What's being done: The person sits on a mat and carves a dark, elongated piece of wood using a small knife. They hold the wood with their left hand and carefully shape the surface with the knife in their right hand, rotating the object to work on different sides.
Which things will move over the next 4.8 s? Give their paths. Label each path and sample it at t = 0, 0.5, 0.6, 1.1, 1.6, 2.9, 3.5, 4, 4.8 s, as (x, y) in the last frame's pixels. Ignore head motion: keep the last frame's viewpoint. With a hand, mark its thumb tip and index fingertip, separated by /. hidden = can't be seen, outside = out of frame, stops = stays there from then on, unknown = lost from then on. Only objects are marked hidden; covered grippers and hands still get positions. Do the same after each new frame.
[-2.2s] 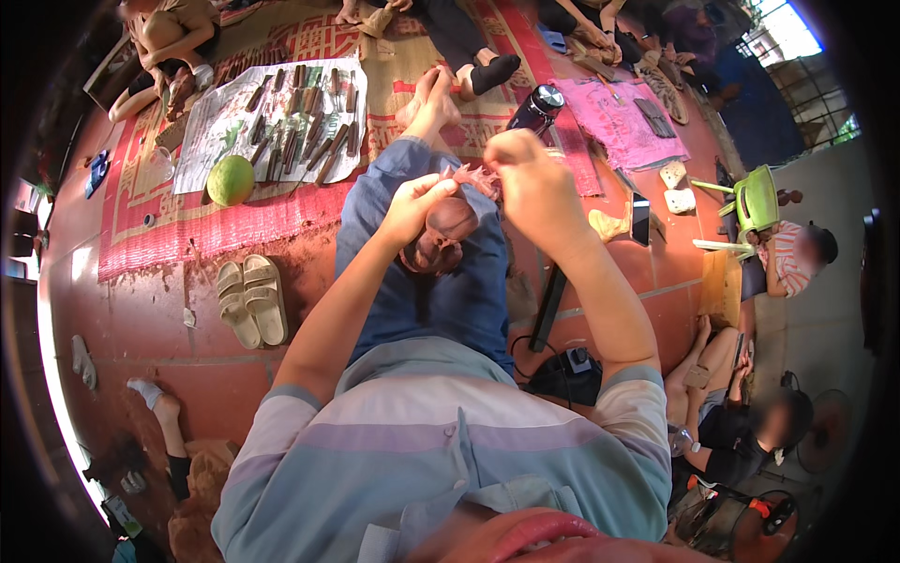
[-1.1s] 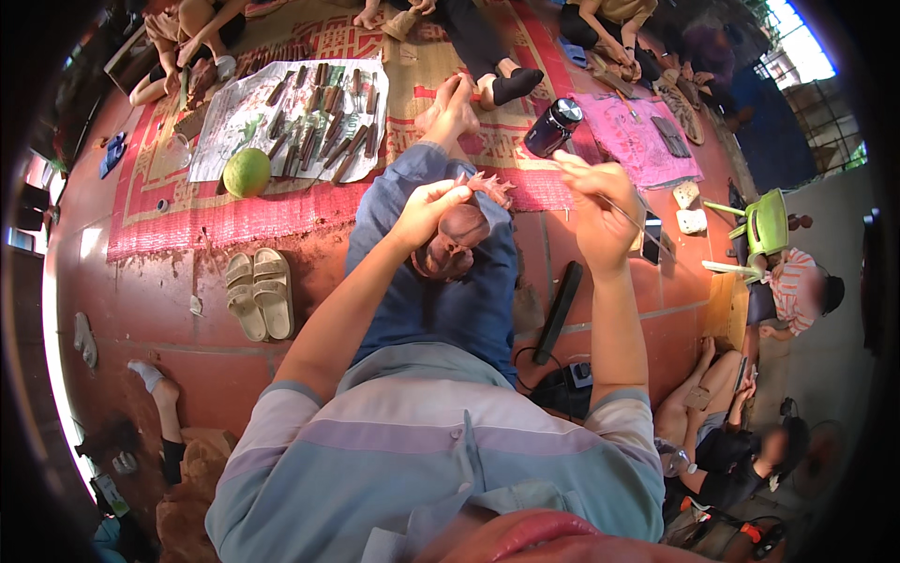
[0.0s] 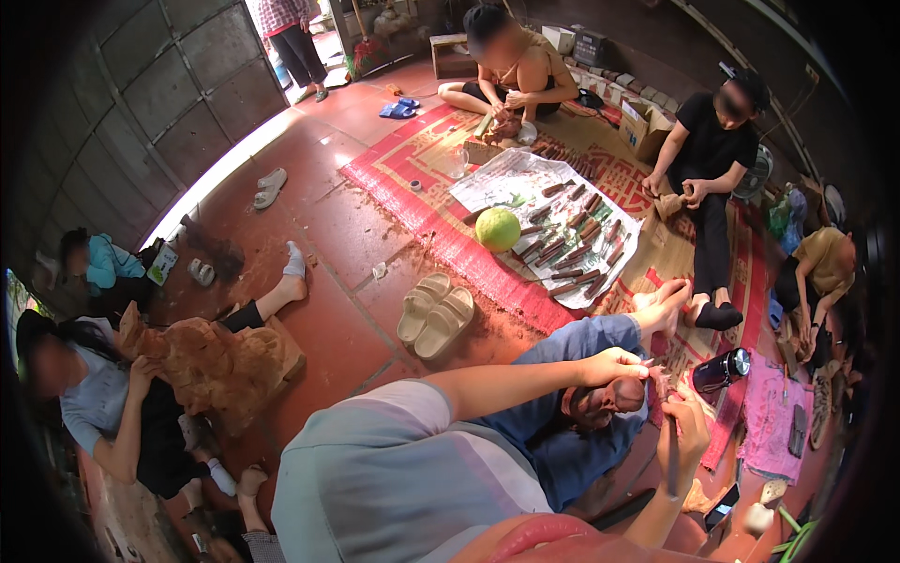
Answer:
long flat metal carving knife: (674, 448) (684, 441) (681, 437) (689, 430) (691, 432) hidden (707, 435) (706, 419) (702, 392)
right hand: (670, 411)/(672, 407) (673, 406)/(676, 404) (672, 405)/(674, 405) (676, 404)/(680, 403) (676, 400)/(681, 400) (668, 398)/(675, 402) (679, 396)/(685, 397) (690, 400)/(694, 400) (680, 387)/(685, 389)

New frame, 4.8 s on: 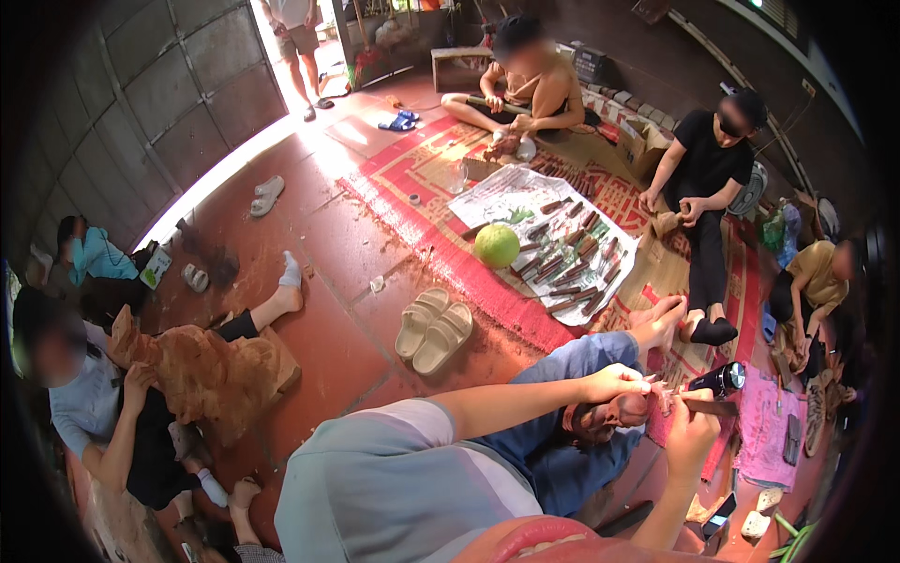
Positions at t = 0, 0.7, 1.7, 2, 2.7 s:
long flat metal carving knife: (703, 405) (717, 395) (721, 426) (716, 442) (704, 452)

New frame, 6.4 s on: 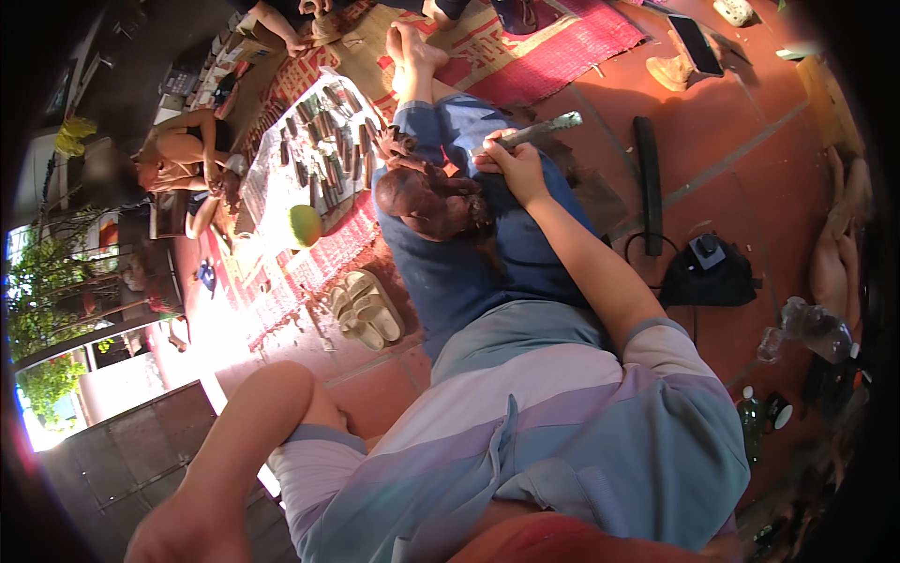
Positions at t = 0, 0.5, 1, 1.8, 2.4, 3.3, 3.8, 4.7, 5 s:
long flat metal carving knife: (532, 132) (535, 136) (532, 137) (540, 192) (538, 194) (545, 184) (541, 177) stops
right hand: (488, 143)/(487, 141) (493, 144)/(491, 142) (491, 145)/(489, 144) (482, 199)/(488, 193) (479, 206)/(486, 202) (485, 199)/(495, 198) (486, 190)/(498, 189) (480, 197)/(481, 196) (476, 199)/(478, 195)

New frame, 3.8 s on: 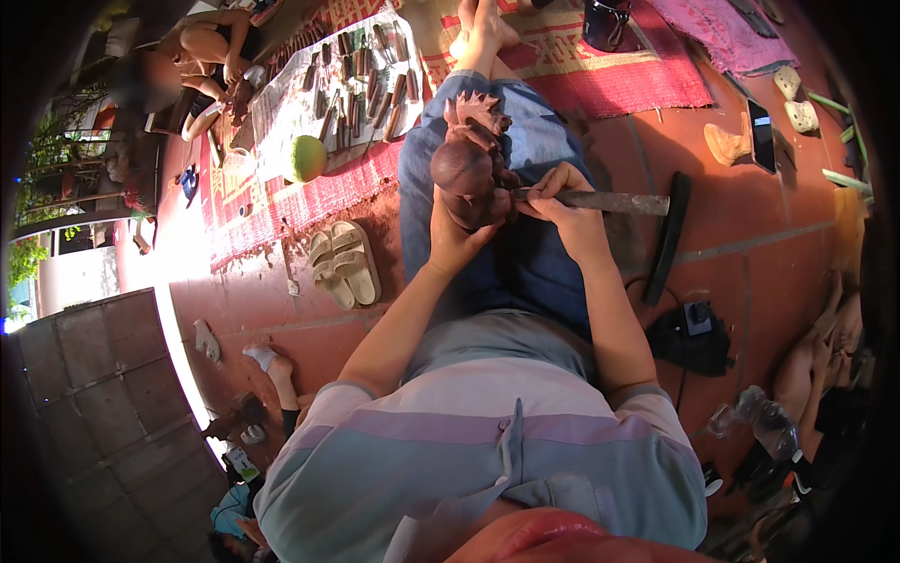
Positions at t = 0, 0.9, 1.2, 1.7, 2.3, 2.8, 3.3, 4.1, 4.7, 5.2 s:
left hand: (499, 225)/(457, 172) (495, 229)/(458, 178) (494, 229)/(461, 180) (494, 227)/(467, 182) (492, 222)/(474, 189) (501, 226)/(463, 175) (507, 220)/(466, 163) (506, 215)/(470, 164) stops
right hand: (534, 192)/(545, 194) (524, 196)/(526, 196) (520, 197)/(524, 193) (523, 196)/(527, 194) (524, 196)/(528, 195) (526, 195)/(534, 194) (536, 191)/(547, 189) stops

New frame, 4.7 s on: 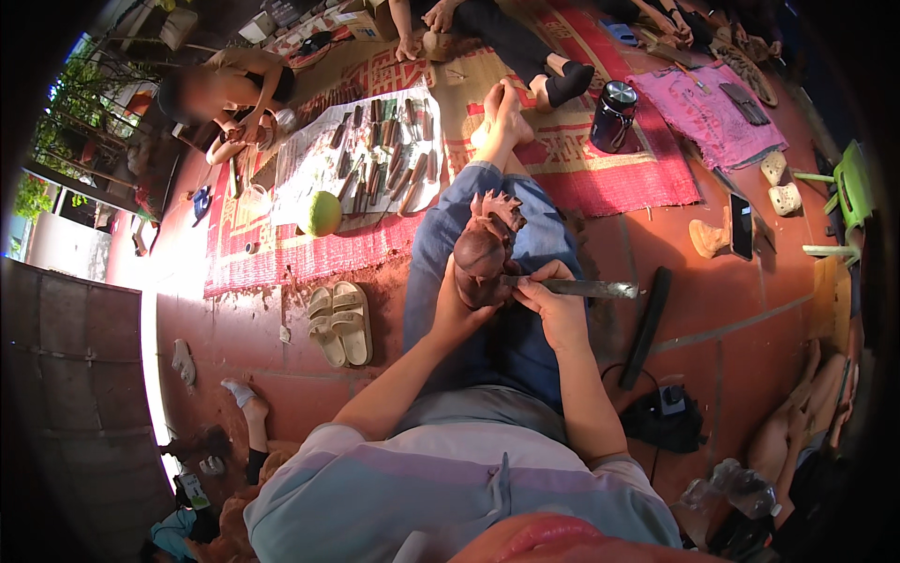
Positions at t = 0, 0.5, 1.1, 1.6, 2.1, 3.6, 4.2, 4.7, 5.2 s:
dark carved wooden figurine: (484, 253) (482, 256) (478, 254) (468, 259) (489, 254) (499, 264) stops
left hand: (505, 300)/(479, 254) (505, 304)/(482, 250) (489, 308)/(464, 262) (435, 321)/(406, 277) (460, 263)/(423, 193) (476, 237)/(487, 199) (486, 235)/(497, 201) stops
right hand: (528, 280)/(539, 280) (534, 280)/(543, 280) (530, 280)/(536, 278) (514, 288)/(519, 285) (519, 286)/(526, 286) (522, 282)/(533, 281) (526, 285)/(537, 284) (520, 283)/(529, 281) (520, 284)/(526, 284)

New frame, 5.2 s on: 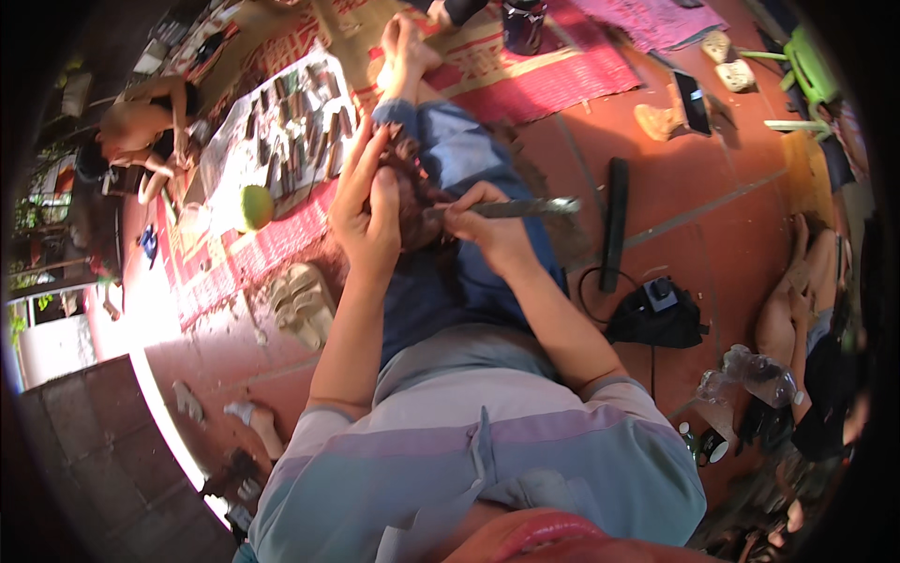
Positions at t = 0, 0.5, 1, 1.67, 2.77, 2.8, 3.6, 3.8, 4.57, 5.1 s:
dark carved wooden figurine: (409, 197) (395, 195) (388, 196) stops
long flat metal carving knife: (512, 208) (521, 207) (509, 206) (510, 181) (496, 161) (496, 160) (509, 182) (507, 187) (512, 189) (506, 173)
left hand: (382, 169)/(381, 130) (370, 208)/(342, 161) (419, 256)/(377, 218) (428, 246)/(395, 217) stops
right hand: (451, 211)/(458, 208) (458, 206)/(465, 204) (445, 213)/(453, 210) (455, 198)/(464, 195) (450, 189)/(453, 181) (450, 188)/(453, 181) (456, 196)/(464, 192) stops

